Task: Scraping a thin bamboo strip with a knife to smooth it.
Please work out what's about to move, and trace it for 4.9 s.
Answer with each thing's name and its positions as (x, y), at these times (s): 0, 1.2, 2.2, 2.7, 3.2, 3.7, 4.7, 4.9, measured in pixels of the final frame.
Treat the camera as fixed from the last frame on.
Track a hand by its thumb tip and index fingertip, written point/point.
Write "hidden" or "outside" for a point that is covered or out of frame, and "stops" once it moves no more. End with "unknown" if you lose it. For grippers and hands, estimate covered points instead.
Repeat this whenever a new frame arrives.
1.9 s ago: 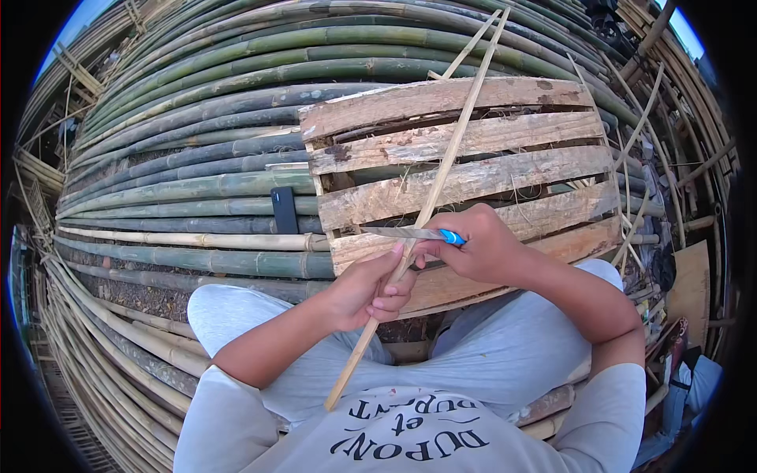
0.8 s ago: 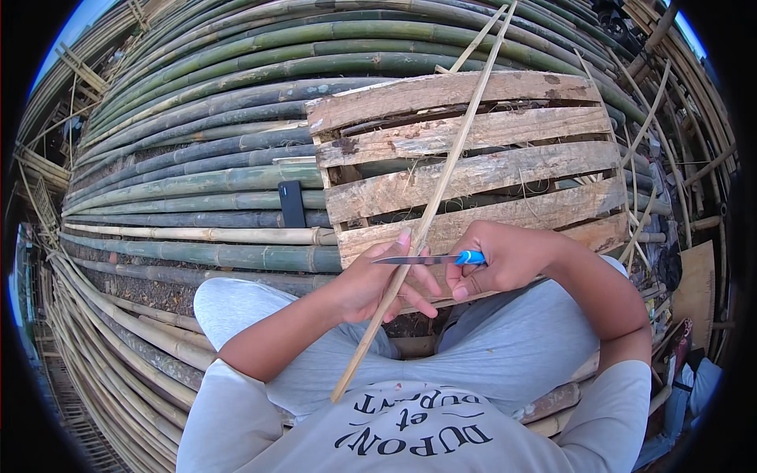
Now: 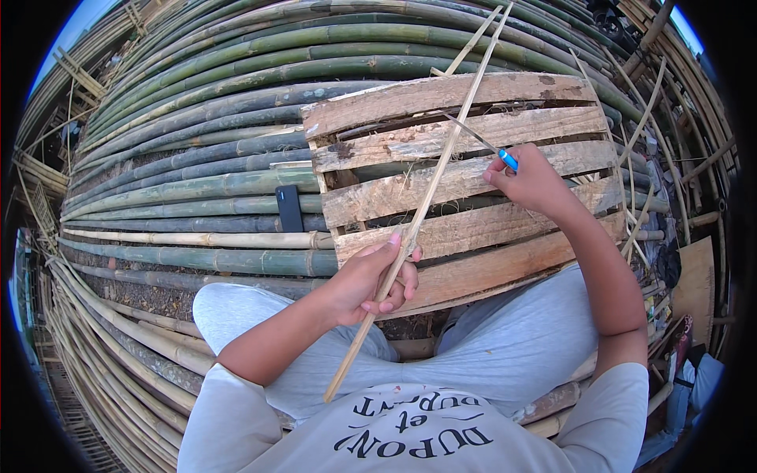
thin pale bamboo strip: (426, 203) (424, 211) (439, 213) (438, 213) (439, 211) (440, 216) (432, 216) (428, 213)
blue-handled knife: (485, 143) (433, 200) (445, 182) (442, 185) (442, 187) (434, 209) (433, 199) (429, 197)
left hand: (391, 231)/(413, 259) (394, 237)/(430, 243) (406, 246)/(414, 252) (408, 258)/(405, 264) (405, 253)/(402, 254) (388, 229)/(385, 222) (407, 245)/(426, 262) (403, 244)/(428, 266)
right hand: (487, 178)/(499, 182) (448, 216)/(465, 223) (432, 217)/(452, 233) (430, 221)/(445, 237) (430, 224)/(449, 240) (424, 247)/(448, 261) (418, 235)/(438, 249) (419, 229)/(434, 243)

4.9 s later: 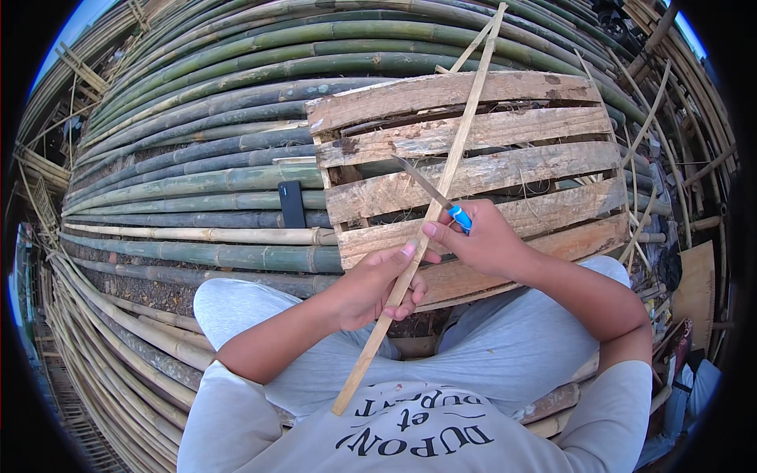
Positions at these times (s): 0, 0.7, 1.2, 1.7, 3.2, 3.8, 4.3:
thin pale bamboo strip: (434, 210) (444, 213) (443, 211) (443, 212) (429, 211) (421, 201) (422, 207)
blue-handled knife: (435, 194) (455, 179) (453, 180) (451, 182) (445, 184) stops
left hand: (409, 240)/(433, 264) (412, 247)/(416, 246) (414, 251)/(413, 248) (415, 251)/(415, 247) (406, 237)/(430, 255) (397, 237)/(422, 245) (403, 237)/(403, 246)
right hand: (425, 226)/(439, 240) (443, 216)/(456, 224) (442, 218)/(453, 225) (442, 219)/(456, 225) (426, 223)/(437, 231) (450, 203)/(453, 221) (430, 215)/(442, 226)

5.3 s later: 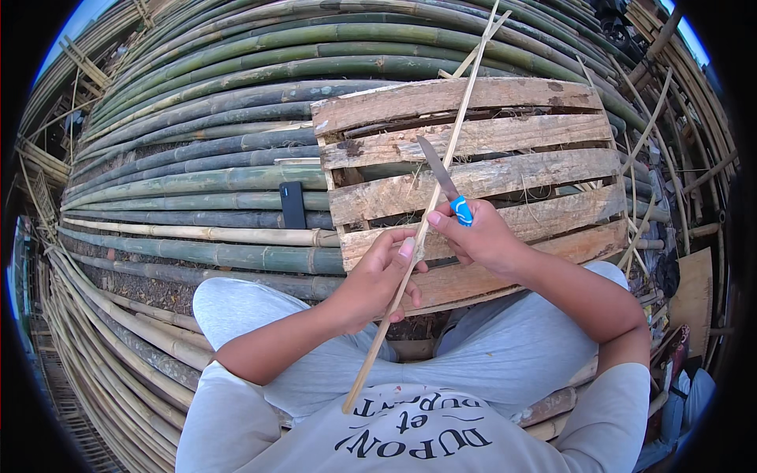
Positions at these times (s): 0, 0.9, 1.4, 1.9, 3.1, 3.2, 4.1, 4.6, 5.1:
thin pale bamboo strip: (431, 208) (412, 217) (410, 228) (415, 222) (420, 214) (419, 214) (399, 212) stops
blue-handled knife: (447, 184) (454, 168) (456, 169) (441, 179) (400, 242) (400, 242) (391, 217) (401, 199) (399, 201)
left hand: (408, 239)/(420, 249) (408, 224)/(426, 227) (405, 248)/(414, 258) (405, 223)/(427, 241) (402, 242)/(399, 268) (403, 243)/(399, 268) (388, 225)/(390, 251) (385, 220)/(389, 256) (387, 222)/(393, 258)
right hand: (429, 217)/(436, 223) (433, 205)/(443, 211) (439, 199)/(445, 208) (416, 213)/(424, 222) (431, 258)/(451, 246) (429, 255)/(452, 242) (419, 239)/(444, 231) (430, 225)/(452, 217) (425, 224)/(451, 217)

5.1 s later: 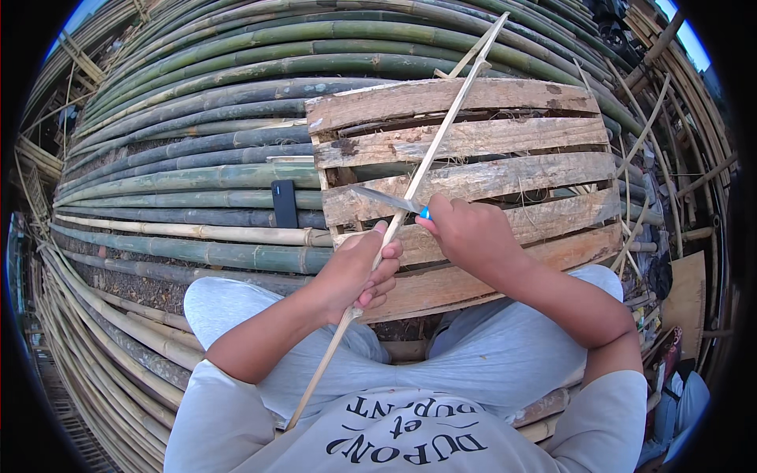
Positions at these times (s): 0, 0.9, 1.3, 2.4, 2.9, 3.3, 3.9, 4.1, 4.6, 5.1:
thin pale bamboo strip: (400, 214) (408, 218) (418, 210) (413, 211) (409, 217) (421, 221) (412, 220) (417, 220) (415, 219) (411, 216)
blue-handled knife: (395, 202) (424, 207) (405, 221) (397, 214) (403, 203) (418, 189) (417, 182) (424, 181) (444, 153) (414, 190)
left hand: (383, 223)/(388, 260) (390, 232)/(392, 266) (394, 239)/(396, 274) (393, 237)/(393, 267) (391, 235)/(392, 263) (397, 248)/(396, 275) (393, 239)/(391, 266) (397, 244)/(394, 270) (394, 247)/(389, 274) (391, 246)/(386, 270)
right hand: (421, 226)/(447, 219) (440, 217)/(451, 224) (422, 235)/(452, 229) (418, 230)/(449, 227) (423, 216)/(452, 219) (436, 202)/(462, 206) (435, 201)/(465, 201) (442, 194)/(469, 195) (452, 173)/(478, 176) (434, 207)/(463, 205)

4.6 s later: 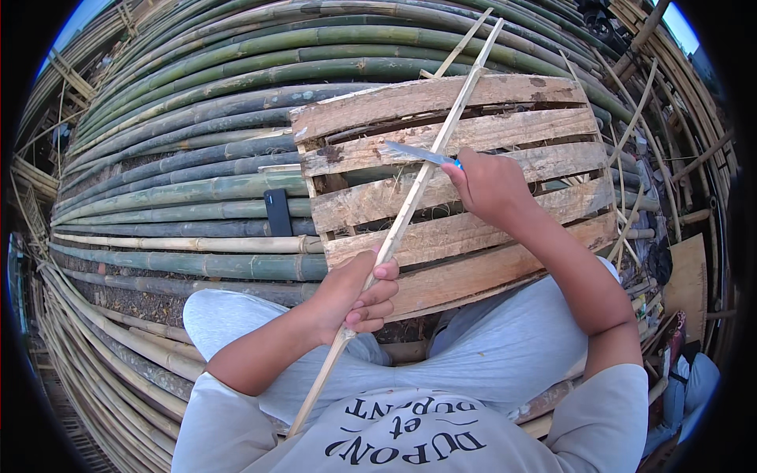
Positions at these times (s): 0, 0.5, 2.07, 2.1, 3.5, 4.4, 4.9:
blue-handled knife: (427, 155) (399, 193) (443, 126) (438, 132) (411, 181) (404, 197) (395, 223)
left hand: (382, 251)/(378, 278) (379, 250)/(375, 274) (381, 242)/(382, 271) (379, 238)/(383, 268) (374, 221)/(400, 250) (381, 240)/(382, 271) (380, 236)/(383, 270)
right hand: (436, 174)/(462, 175) (420, 209)/(450, 205) (455, 142)/(478, 147) (453, 139)/(477, 145) (396, 216)/(407, 230) (426, 213)/(450, 211) (424, 235)/(449, 229)

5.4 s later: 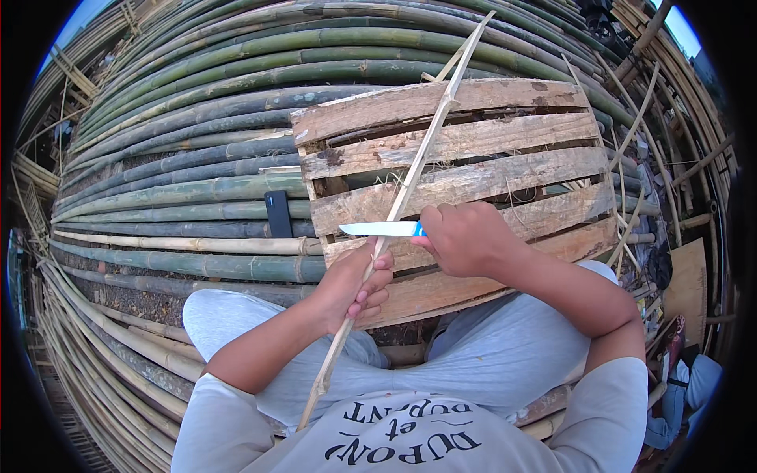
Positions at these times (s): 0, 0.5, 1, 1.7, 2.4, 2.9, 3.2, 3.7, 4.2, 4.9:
blue-handled knife: (387, 228) (404, 183) (405, 188) (400, 204) (400, 202) (437, 150) (431, 171) (412, 175) (395, 214) (443, 133)
right hand: (418, 233)/(446, 226) (428, 205)/(454, 201) (430, 201)/(456, 198) (427, 218)/(452, 213) (429, 202)/(457, 200) (458, 162)/(483, 165) (451, 180)/(475, 177) (437, 191)/(461, 190) (424, 220)/(450, 214) (464, 142)/(488, 148)

